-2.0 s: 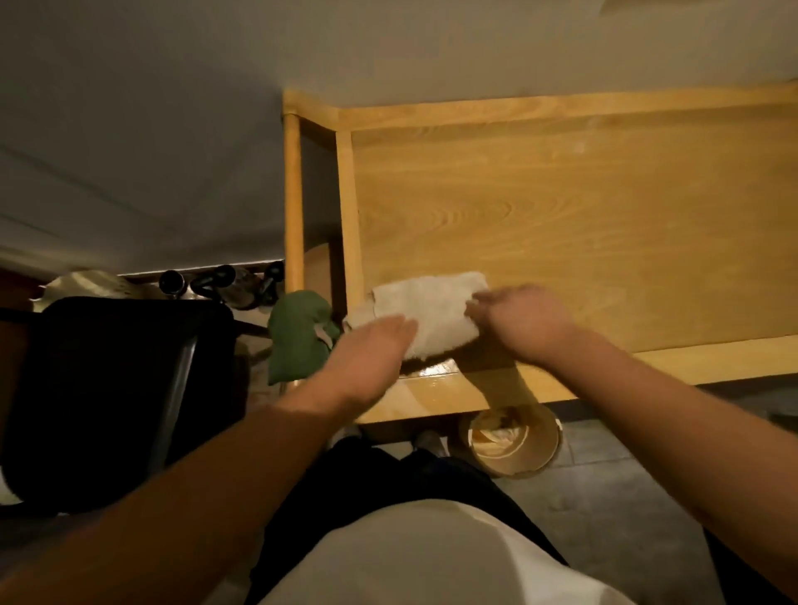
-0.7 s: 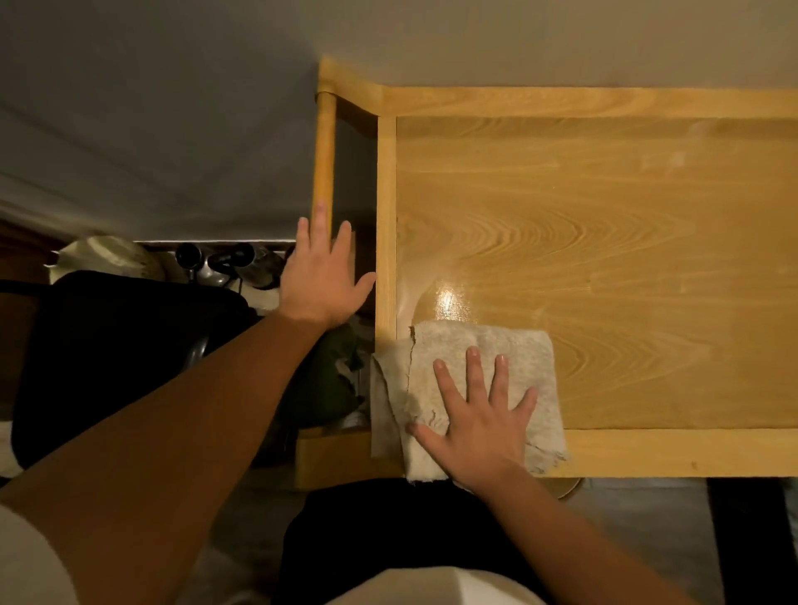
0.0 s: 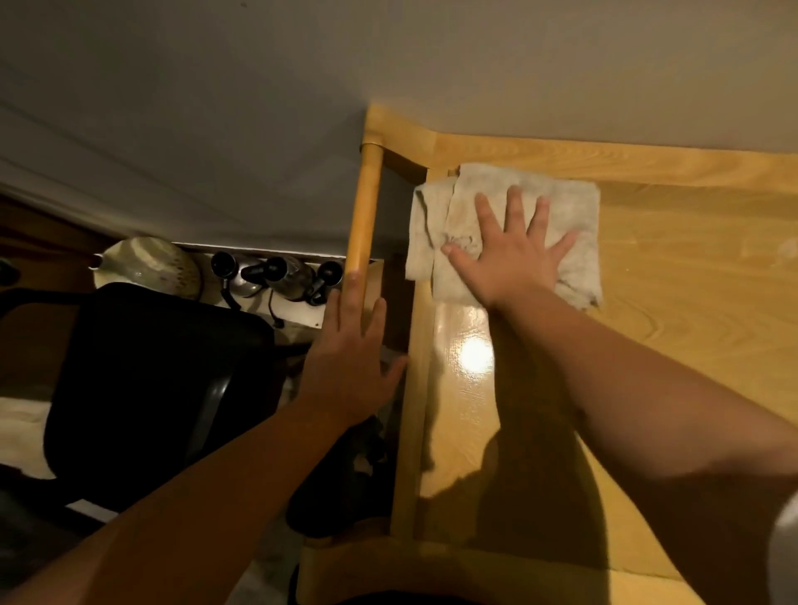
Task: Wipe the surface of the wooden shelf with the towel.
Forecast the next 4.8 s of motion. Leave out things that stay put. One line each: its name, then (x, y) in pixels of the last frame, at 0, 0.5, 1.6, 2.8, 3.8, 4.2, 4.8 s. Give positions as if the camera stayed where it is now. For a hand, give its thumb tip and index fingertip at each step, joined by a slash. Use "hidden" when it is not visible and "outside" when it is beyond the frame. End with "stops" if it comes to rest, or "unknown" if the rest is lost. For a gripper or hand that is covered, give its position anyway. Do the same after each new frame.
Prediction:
off-white folded towel: (509, 234) (511, 184) (540, 510) (615, 194) (622, 507) (624, 513) (727, 534)
left hand: (407, 356)/(377, 302) (404, 359)/(382, 301) (519, 379)/(506, 319) (532, 381)/(509, 315) (509, 366)/(505, 316) (632, 390)/(614, 327) (631, 383)/(609, 319)
right hand: (449, 239)/(485, 195) (461, 184)/(478, 148) (499, 546)/(505, 484) (566, 196)/(590, 156) (575, 531)/(585, 467) (581, 541)/(586, 474) (663, 540)/(696, 476)

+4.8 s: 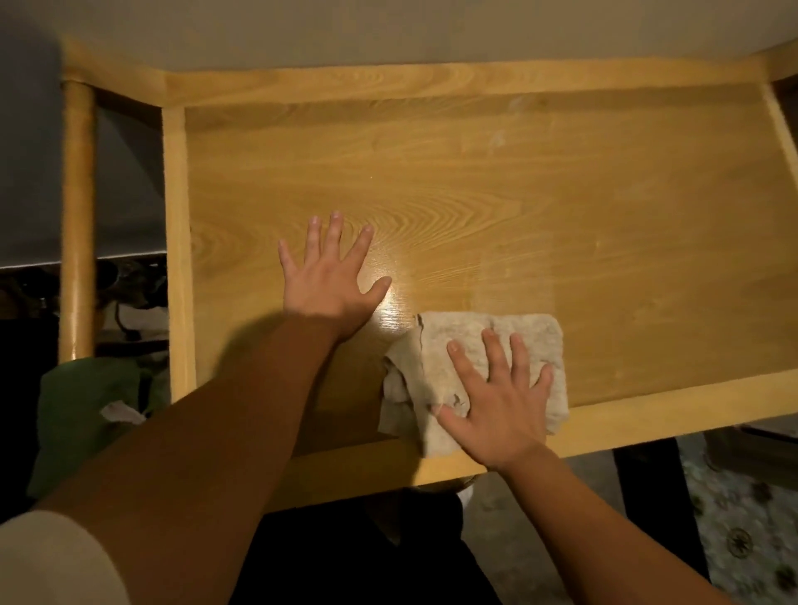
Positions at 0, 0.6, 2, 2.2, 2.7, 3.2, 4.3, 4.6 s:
off-white folded towel: (478, 378) (471, 245) (494, 305) (515, 371) (517, 390) (545, 271) (515, 108) (549, 180)
left hand: (386, 274)/(364, 223) (384, 265)/(365, 223) (384, 262)/(362, 221) (385, 261)/(361, 221) (494, 257)/(471, 210) (478, 243)/(466, 206) (486, 250)/(458, 204) (488, 244)/(457, 201)
right hand: (433, 400)/(453, 340) (426, 262)/(446, 210) (469, 334)/(458, 290) (490, 407)/(480, 356) (489, 423)/(486, 366) (507, 288)/(520, 236) (487, 125)/(493, 89) (519, 206)/(525, 158)

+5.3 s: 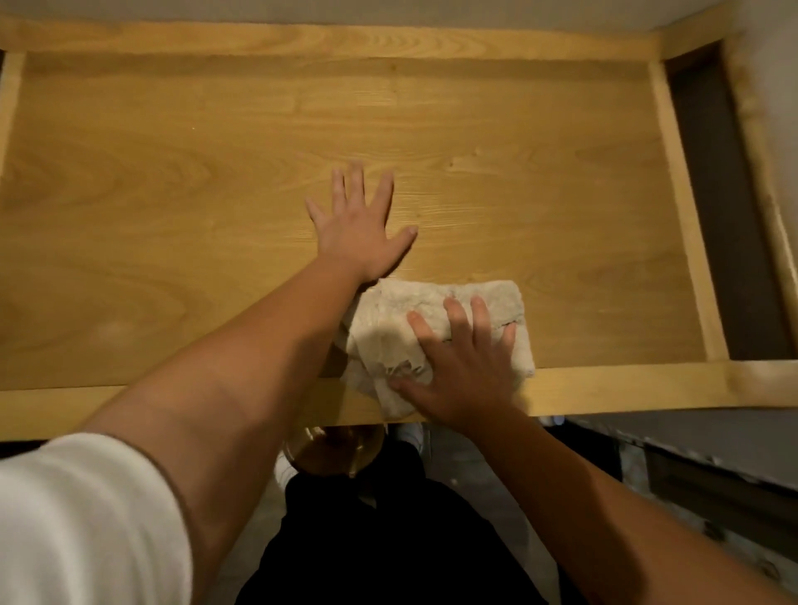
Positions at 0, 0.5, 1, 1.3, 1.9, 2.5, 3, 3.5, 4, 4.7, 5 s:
off-white folded towel: (436, 342) (455, 304) (455, 113) (444, 60) (461, 152) (475, 337) (525, 338) (550, 237) (520, 100) (517, 92) (544, 184)
left hand: (413, 227)/(384, 175) (412, 226)/(396, 184) (414, 229)/(395, 189) (414, 230)/(393, 187) (400, 217)/(385, 177) (429, 221)/(403, 178) (495, 230)/(464, 185) (479, 233)/(461, 179) (484, 223)/(459, 180) (485, 220)/(460, 179) (473, 217)/(454, 190)
right hand: (391, 379)/(415, 316) (413, 313)/(441, 262) (415, 113)/(438, 77) (406, 59)/(429, 25) (417, 175)/(446, 130) (423, 361)/(459, 301) (487, 356)/(518, 302) (507, 248)/(531, 202) (488, 105)/(507, 70) (482, 111)/(502, 74) (505, 209)/(523, 163)

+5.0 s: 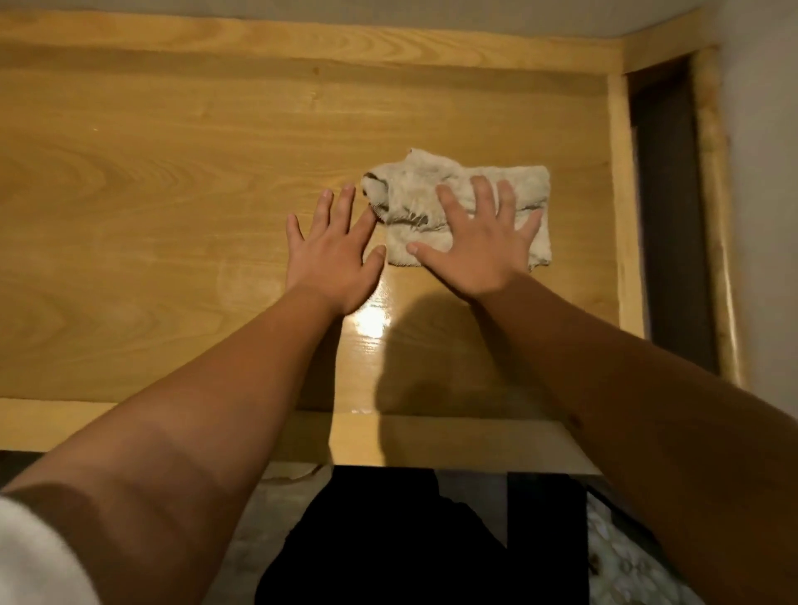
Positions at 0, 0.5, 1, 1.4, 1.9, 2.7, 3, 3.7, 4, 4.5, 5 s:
off-white folded towel: (460, 212) (487, 378) (501, 389) (556, 395) (550, 202) (543, 87) (554, 204) (576, 395) (581, 391) (610, 246) (590, 102)
left hand: (381, 243)/(371, 209) (382, 242)/(372, 199) (489, 272)/(469, 219) (490, 270)/(472, 216) (481, 271)/(459, 238) (483, 270)/(466, 217) (473, 254)/(462, 209) (602, 267)/(583, 212) (602, 264)/(585, 210) (569, 237)/(566, 197) (585, 243)/(556, 192)
right hand: (410, 239)/(444, 186) (438, 420)/(471, 349) (448, 400)/(492, 360) (498, 386)/(550, 329) (504, 189)/(547, 149) (497, 93)/(534, 60) (511, 217)/(544, 174) (538, 420)/(560, 366) (558, 415)/(586, 360) (587, 255)/(605, 207) (584, 99)/(608, 61)

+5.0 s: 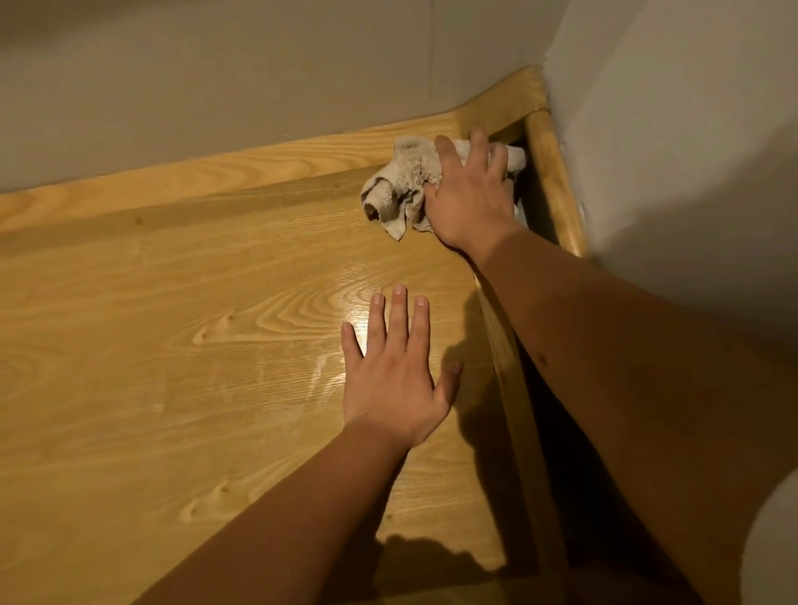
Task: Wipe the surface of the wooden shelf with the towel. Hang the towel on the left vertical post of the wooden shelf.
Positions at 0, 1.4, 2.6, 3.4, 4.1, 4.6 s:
off-white folded towel: (439, 185) (388, 585) outside outside outside outside
left hand: (454, 354)/(415, 297) (341, 569)/(312, 483) outside outside outside outside
right hand: (429, 185)/(445, 139) (416, 553)/(421, 482) outside outside outside outside

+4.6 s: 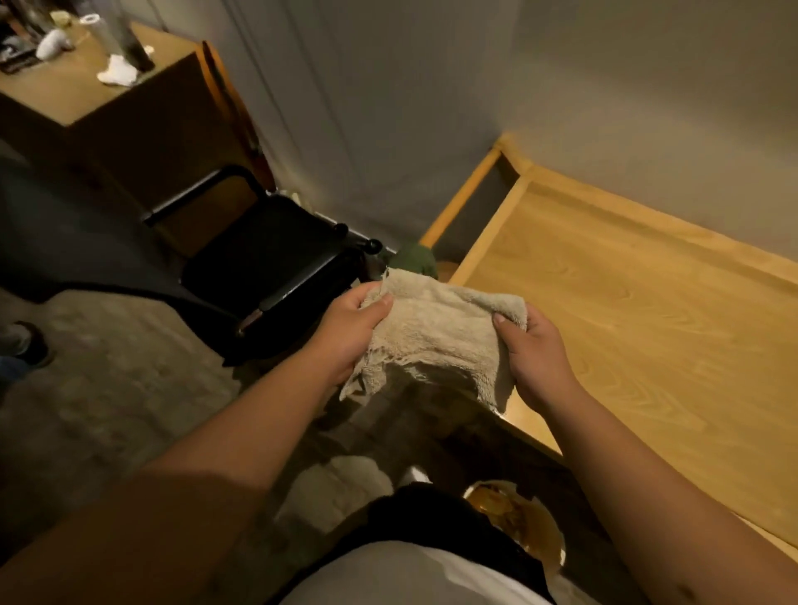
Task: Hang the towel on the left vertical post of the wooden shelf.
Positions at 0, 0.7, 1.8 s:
off-white folded towel: (439, 333) (446, 196) (456, 198)
left hand: (390, 299)/(398, 286) (419, 161)/(427, 157) (453, 183)/(456, 179)
right hand: (495, 315)/(488, 303) (492, 192)/(489, 185) (466, 182)/(481, 188)

